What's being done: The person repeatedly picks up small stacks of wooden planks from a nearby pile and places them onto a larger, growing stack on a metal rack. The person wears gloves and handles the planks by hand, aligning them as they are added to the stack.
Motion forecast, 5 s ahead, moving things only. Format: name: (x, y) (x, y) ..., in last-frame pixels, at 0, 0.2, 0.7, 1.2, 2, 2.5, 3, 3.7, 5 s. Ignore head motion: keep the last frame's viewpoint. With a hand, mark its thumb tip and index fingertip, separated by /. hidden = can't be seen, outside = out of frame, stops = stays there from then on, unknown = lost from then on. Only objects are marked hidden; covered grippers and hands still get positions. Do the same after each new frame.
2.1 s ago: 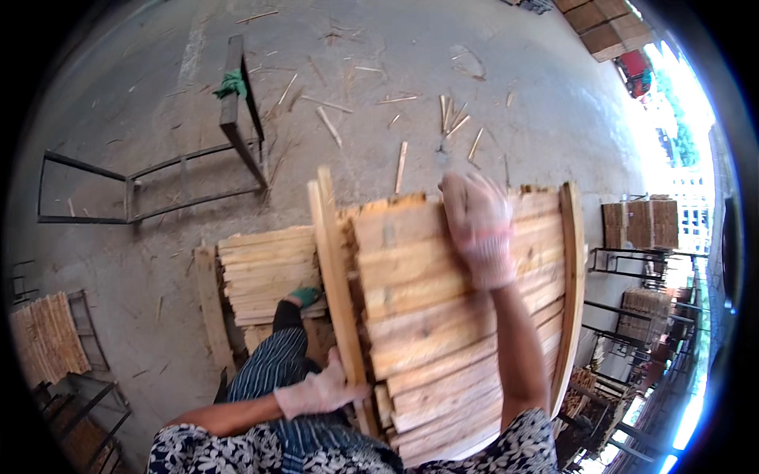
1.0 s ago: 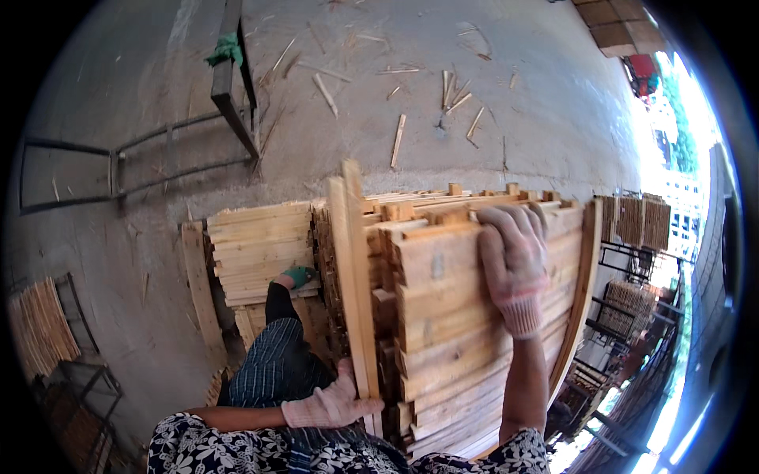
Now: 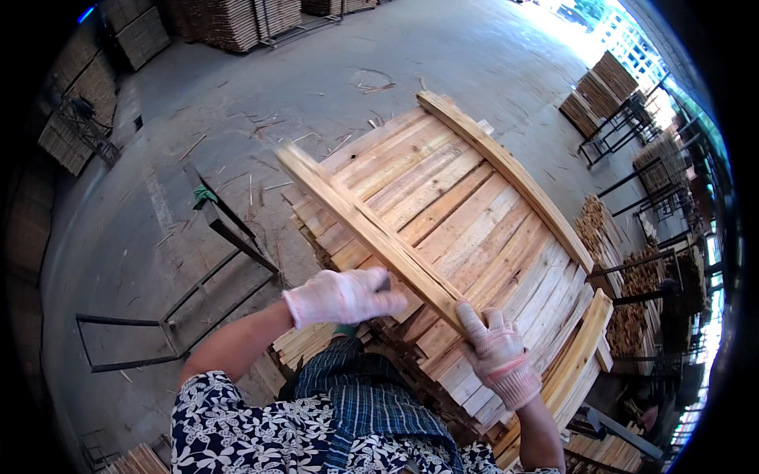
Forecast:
pair of long wooden spacer slats: (379, 237) (388, 240) (426, 281) (450, 294) (450, 294) (450, 294) (450, 294) (450, 294) hidden
small bundle of yellowish slats: (569, 367) (569, 367) (569, 367) (543, 388) (556, 355) (480, 254) (515, 235) (572, 313) (572, 313)
left hand: (397, 308)/(377, 292) (409, 299)/(422, 276) (389, 261)/(434, 241) (531, 420)/(551, 392) (597, 374)/(588, 326) (472, 254)/(475, 204) (457, 235)/(457, 177) (442, 200)/(447, 156) (549, 360)/(559, 351)
right hand: (466, 346)/(461, 303) (472, 338)/(464, 305) (480, 327)/(490, 301) (555, 377)/(582, 367) (603, 342)/(624, 321) (413, 415)/(413, 392) (391, 409)/(388, 399) (402, 441)/(400, 431) (404, 433)/(403, 425)

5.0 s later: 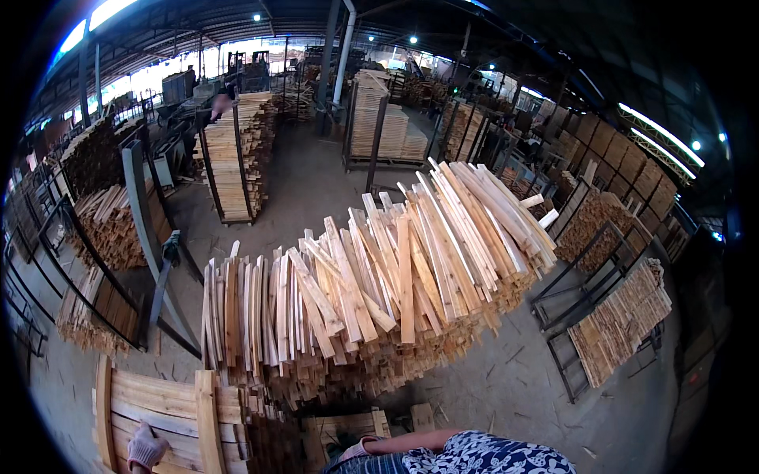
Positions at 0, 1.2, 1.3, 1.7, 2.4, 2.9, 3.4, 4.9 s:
long pale wooden slats: hidden hidden hidden (371, 259) (371, 259) (371, 259) (389, 256) (192, 292)
thin tan wooden slats: (406, 278) (406, 278) (406, 278) (406, 278) (406, 278) (403, 273) (421, 252) (306, 248)
left hand: (160, 443)/(147, 434) (160, 447)/(139, 427) (159, 447)/(139, 428) (158, 444)/(145, 437) (331, 327)/(322, 320) (380, 322)/(373, 321) (413, 290)/(392, 278) (289, 438)/(232, 412)
right hand: (341, 464)/(337, 468) (337, 460)/(333, 465) (336, 460)/(332, 465) (335, 454)/(331, 459) (361, 318)/(361, 300) (401, 334)/(407, 307) (428, 304)/(434, 277) (292, 332)/(297, 305)

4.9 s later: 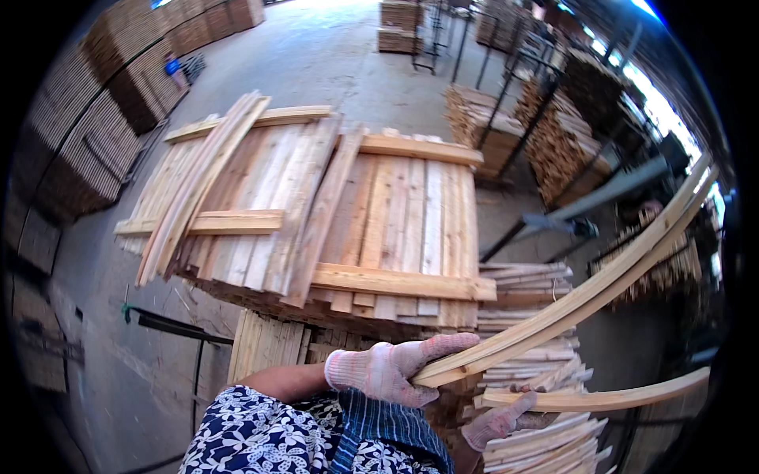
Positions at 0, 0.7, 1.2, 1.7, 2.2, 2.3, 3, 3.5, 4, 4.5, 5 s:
long pale wooden slats: (593, 296) (221, 176) stops
thin tan wooden slats: (599, 399) (214, 208) hidden hidden hidden hidden hidden hidden hidden hidden (212, 215)
bundle of pale wooden planks: (527, 374) (527, 374) (527, 374) (528, 373) (527, 367) (531, 368) (527, 360) (528, 364) (527, 382) (515, 392) (574, 329)
left hand: (437, 395)/(474, 338) (185, 253)/(179, 222) (457, 392)/(467, 382) (474, 388)/(483, 353) (481, 377)/(482, 345) (480, 374)/(479, 348) (485, 363)/(483, 348) (490, 367)/(489, 350) (510, 389)/(504, 364) (501, 402)/(496, 380) (506, 392)/(518, 335)
right hand: (531, 393)/(551, 394) (209, 296)/(211, 277) (458, 385)/(464, 378) (515, 392)/(527, 391) (509, 382)/(523, 382) (506, 376)/(521, 378) (512, 359)/(521, 377) (518, 366)/(509, 363) (531, 398)/(519, 385) (494, 420)/(490, 409) (531, 392)/(534, 375)

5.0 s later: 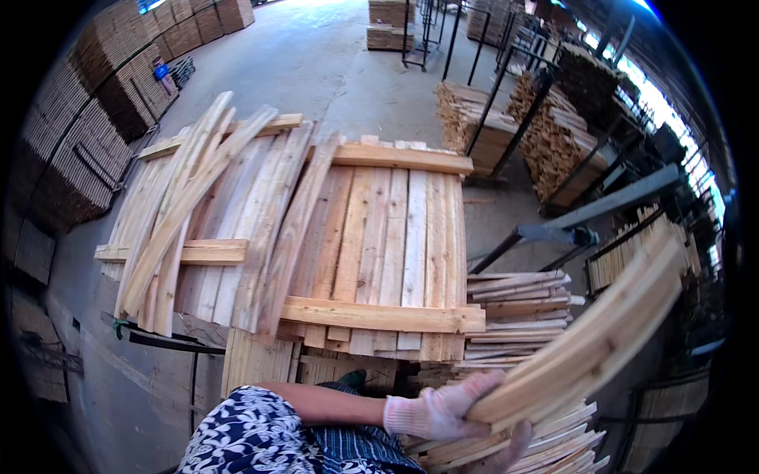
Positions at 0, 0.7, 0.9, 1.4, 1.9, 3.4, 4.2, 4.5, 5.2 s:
bundle of pale wooden planks: (569, 355) (401, 239) (394, 235) (388, 235) (391, 236) (353, 239) (467, 261) stops
thick bundle of mixed wooden planks: (537, 427) (537, 427) (537, 427) (537, 427) (537, 427) (537, 427) (536, 418) (539, 421) (510, 418)
left hand: (489, 433)/(505, 371) (372, 258)/(349, 208) (338, 242)/(325, 197) (350, 231)/(336, 196) (376, 231)/(364, 200) (307, 331)/(332, 291) (482, 412)/(463, 404) (496, 419)/(478, 400) (452, 411)/(441, 402)
right hand: (518, 426)/(524, 404) (403, 250)/(448, 231) (405, 255)/(452, 228) (411, 258)/(433, 227) (417, 255)/(440, 220) (457, 324)/(466, 309) (506, 435)/(512, 459) (515, 438)/(518, 448) (450, 440)/(453, 432)

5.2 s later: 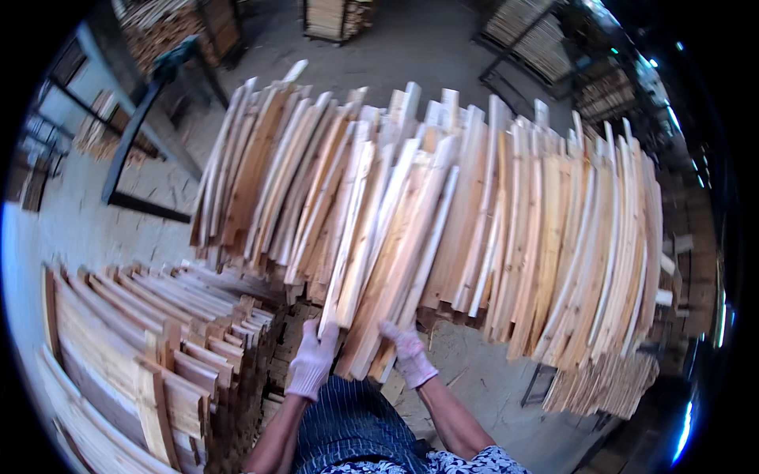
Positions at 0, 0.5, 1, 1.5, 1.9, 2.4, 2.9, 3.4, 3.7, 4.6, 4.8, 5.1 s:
thick bundle of mixed wooden planks: (379, 255) (382, 263) (360, 316) (385, 278) (99, 341) outside outside outside outside outside outside outside
left hand: (338, 326)/(327, 325) (355, 291)/(352, 296) (348, 348)/(343, 327) (352, 404)/(322, 316) outside/(137, 423) unknown
right hand: (388, 321)/(384, 305) (392, 313)/(384, 308) (414, 319)/(390, 308) (479, 314)/(463, 272) (284, 350)/(251, 255) (108, 457)/(101, 452) (113, 448)/(80, 397) (118, 420)/(77, 369) (124, 421)/(82, 379) (101, 412)/(83, 371) (100, 450)/(79, 415) (122, 459)/(102, 434)

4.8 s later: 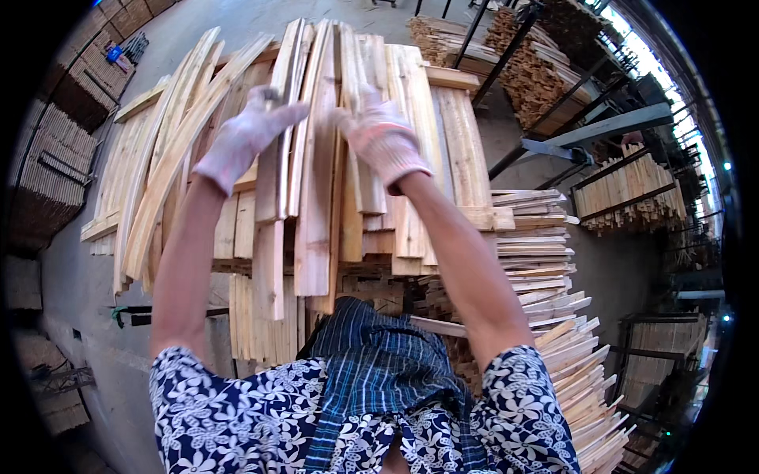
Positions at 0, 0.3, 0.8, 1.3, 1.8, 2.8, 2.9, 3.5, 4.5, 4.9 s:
thick bundle of mixed wooden planks: (323, 160) (319, 154) (320, 156) (379, 147) (334, 144) (325, 125) (330, 129) (383, 155) (389, 154) (384, 148)
left hand: (303, 115)/(271, 102) (302, 112)/(260, 85) (285, 87)/(259, 61) (420, 70)/(384, 53) (292, 124)/(266, 86) (341, 115)/(319, 65) (351, 117)/(328, 62) (337, 150)/(314, 109) (334, 153)/(304, 102) (338, 152)/(303, 104)
right hand: (344, 117)/(374, 97) (338, 146)/(350, 122) (433, 145)/(450, 115) (457, 121)/(445, 116) (432, 140)/(447, 123) (346, 68)/(353, 75) (352, 66)/(354, 72) (463, 141)/(489, 129) (475, 163)/(494, 127) (469, 147)/(495, 115)

